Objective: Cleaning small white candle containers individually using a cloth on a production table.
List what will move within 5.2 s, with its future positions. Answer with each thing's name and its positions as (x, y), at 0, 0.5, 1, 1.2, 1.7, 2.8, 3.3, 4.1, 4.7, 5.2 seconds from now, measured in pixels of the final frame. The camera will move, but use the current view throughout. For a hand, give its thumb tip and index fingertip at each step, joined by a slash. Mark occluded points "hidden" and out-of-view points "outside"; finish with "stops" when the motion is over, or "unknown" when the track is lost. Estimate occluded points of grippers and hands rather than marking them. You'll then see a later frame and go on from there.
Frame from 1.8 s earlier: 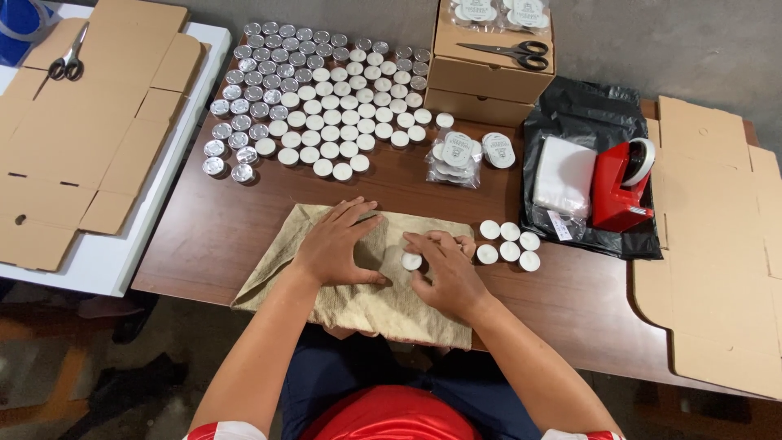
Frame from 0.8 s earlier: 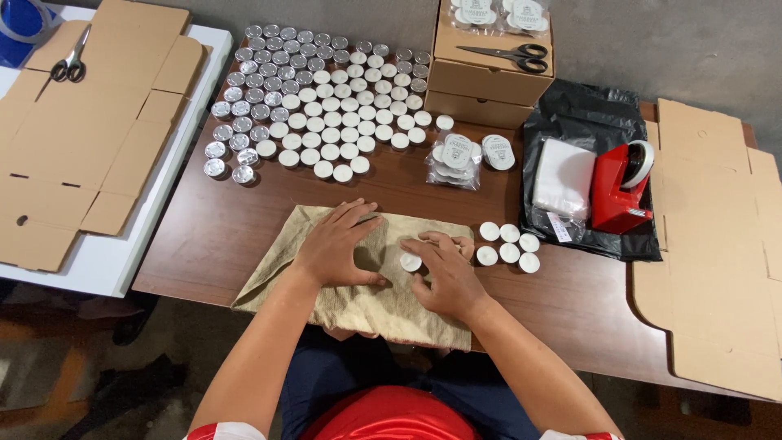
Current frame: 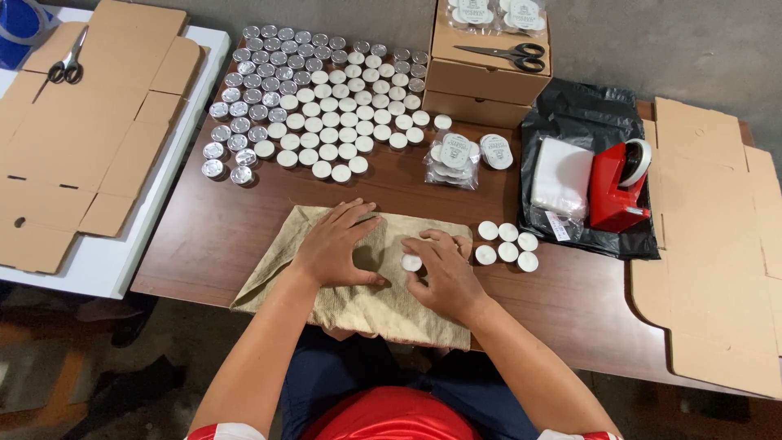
white tealight candle: (412, 262) (414, 259) (417, 258) (416, 257) (413, 259) (408, 259) (406, 258) (402, 261) (398, 263) (394, 270)

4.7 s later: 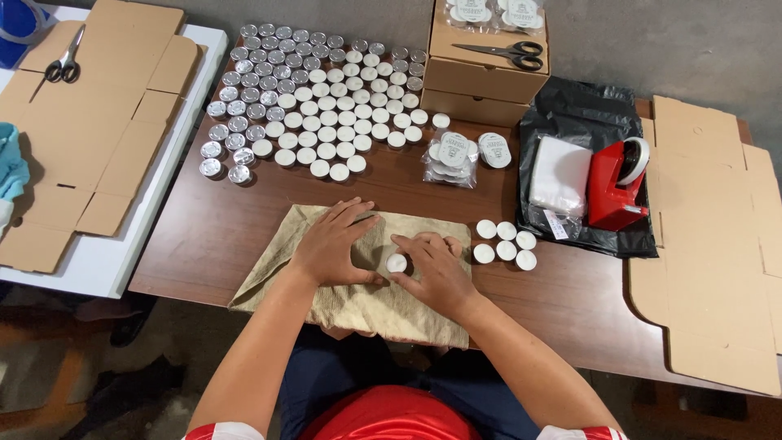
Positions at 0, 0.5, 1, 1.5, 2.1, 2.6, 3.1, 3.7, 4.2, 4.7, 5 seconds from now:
white tealight candle: (396, 263) (392, 270) (393, 275) (393, 277) (396, 283) (403, 283) (406, 279) (408, 270) (408, 265) (409, 260) (409, 258)
right hand: (393, 274)/(392, 237) (398, 282)/(386, 251) (399, 288)/(385, 254) (390, 289)/(386, 257) (401, 298)/(382, 267) (400, 297)/(391, 262) (401, 292)/(395, 257) (411, 283)/(399, 254) (410, 274)/(398, 244) (412, 274)/(395, 238) (407, 269)/(401, 241)

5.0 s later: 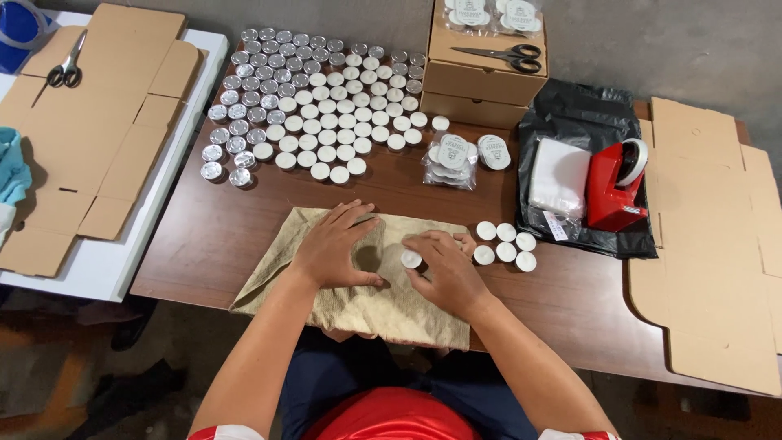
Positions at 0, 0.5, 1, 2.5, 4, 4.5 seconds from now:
white tealight candle: (411, 259) (517, 234) (587, 274) (563, 264) stops
white tealight candle: (356, 166) (356, 166) (356, 166) (422, 251) (411, 281) (402, 290)
beige cloth: (364, 277) (378, 274) (382, 278) (380, 282) (362, 279) (362, 279)
left hand: (386, 286)/(380, 222) (393, 285)/(388, 224) (399, 290)/(395, 228) (396, 293)/(393, 228) (393, 312)/(376, 249) (391, 312)/(376, 248)
right hand: (408, 270)/(402, 242) (524, 242)/(514, 217) (569, 278)/(594, 261) (414, 262)/(410, 241) (401, 289)/(398, 272) (391, 301)/(386, 282)

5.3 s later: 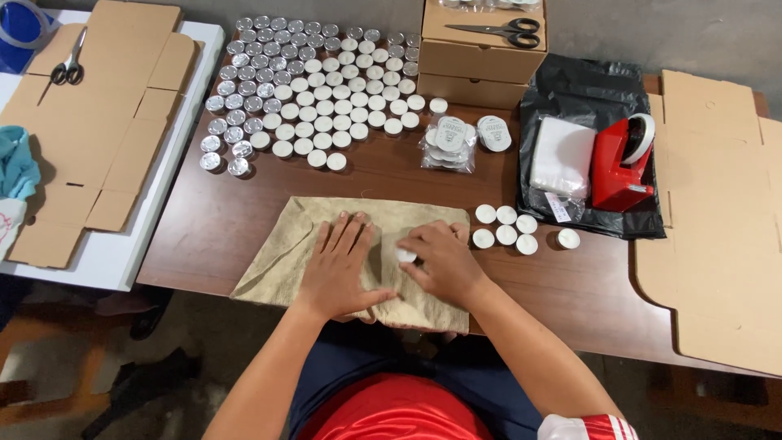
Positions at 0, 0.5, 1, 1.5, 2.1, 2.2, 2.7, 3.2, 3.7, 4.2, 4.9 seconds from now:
white tealight candle: (406, 254) (402, 259) (401, 251) (395, 235) (378, 266) (390, 247) (399, 234) (382, 265) (383, 264) (400, 235) (393, 247)
left hand: (399, 298)/(371, 227) (314, 244)/(287, 209) (358, 282)/(322, 231) (344, 284)/(299, 225) stops
right hand: (399, 267)/(399, 247) (397, 268)/(396, 252) (397, 262)/(395, 242) (390, 249)/(388, 227) (373, 278)/(369, 262) (386, 259)/(383, 237) (395, 246)/(395, 227) (379, 274)/(372, 258) (380, 275)/(373, 257) (395, 247)/(394, 228) (390, 260)/(385, 241)

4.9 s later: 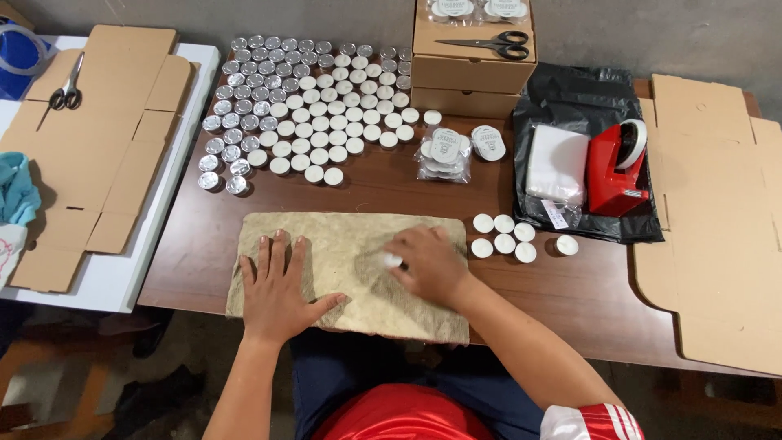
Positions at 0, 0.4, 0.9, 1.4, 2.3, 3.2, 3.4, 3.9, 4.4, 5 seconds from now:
white tealight candle: (391, 259) (398, 252) (394, 262) (383, 275) (399, 249) (390, 271) (397, 249) (395, 258) (396, 253) (390, 261)
right hand: (389, 272)/(383, 252) (392, 265)/(391, 244) (385, 274)/(384, 257) (376, 291)/(374, 268) (393, 262)/(393, 244) (384, 285)/(386, 264) (391, 264)/(393, 243) (391, 272)/(389, 246) (400, 249)/(392, 246) (383, 274)/(383, 257)

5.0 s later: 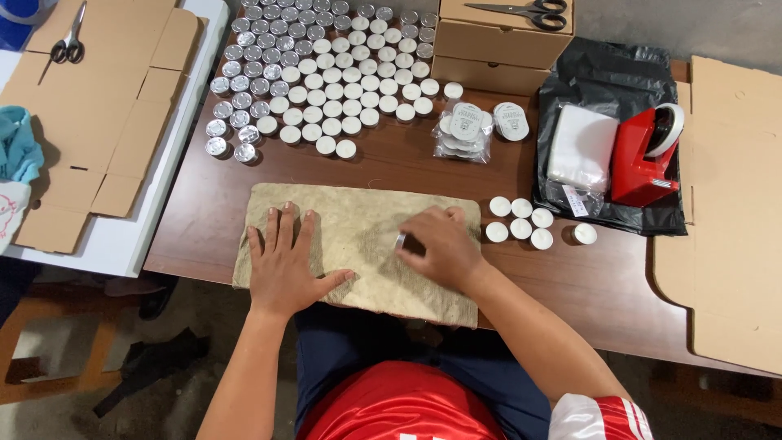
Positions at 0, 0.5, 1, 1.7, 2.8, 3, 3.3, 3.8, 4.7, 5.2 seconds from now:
white tealight candle: (401, 241) (406, 231) (408, 227) (410, 224) (406, 228) (408, 226) (408, 225) (401, 240) (407, 224) (412, 221)
right hand: (394, 254)/(394, 236) (402, 242)/(407, 221) (404, 234)/(410, 216) (406, 234)/(410, 212) (403, 241)/(404, 215) (403, 235)/(409, 216) (403, 240)/(408, 215) (399, 253)/(401, 237) (406, 235)/(408, 215) (411, 230)/(418, 213)

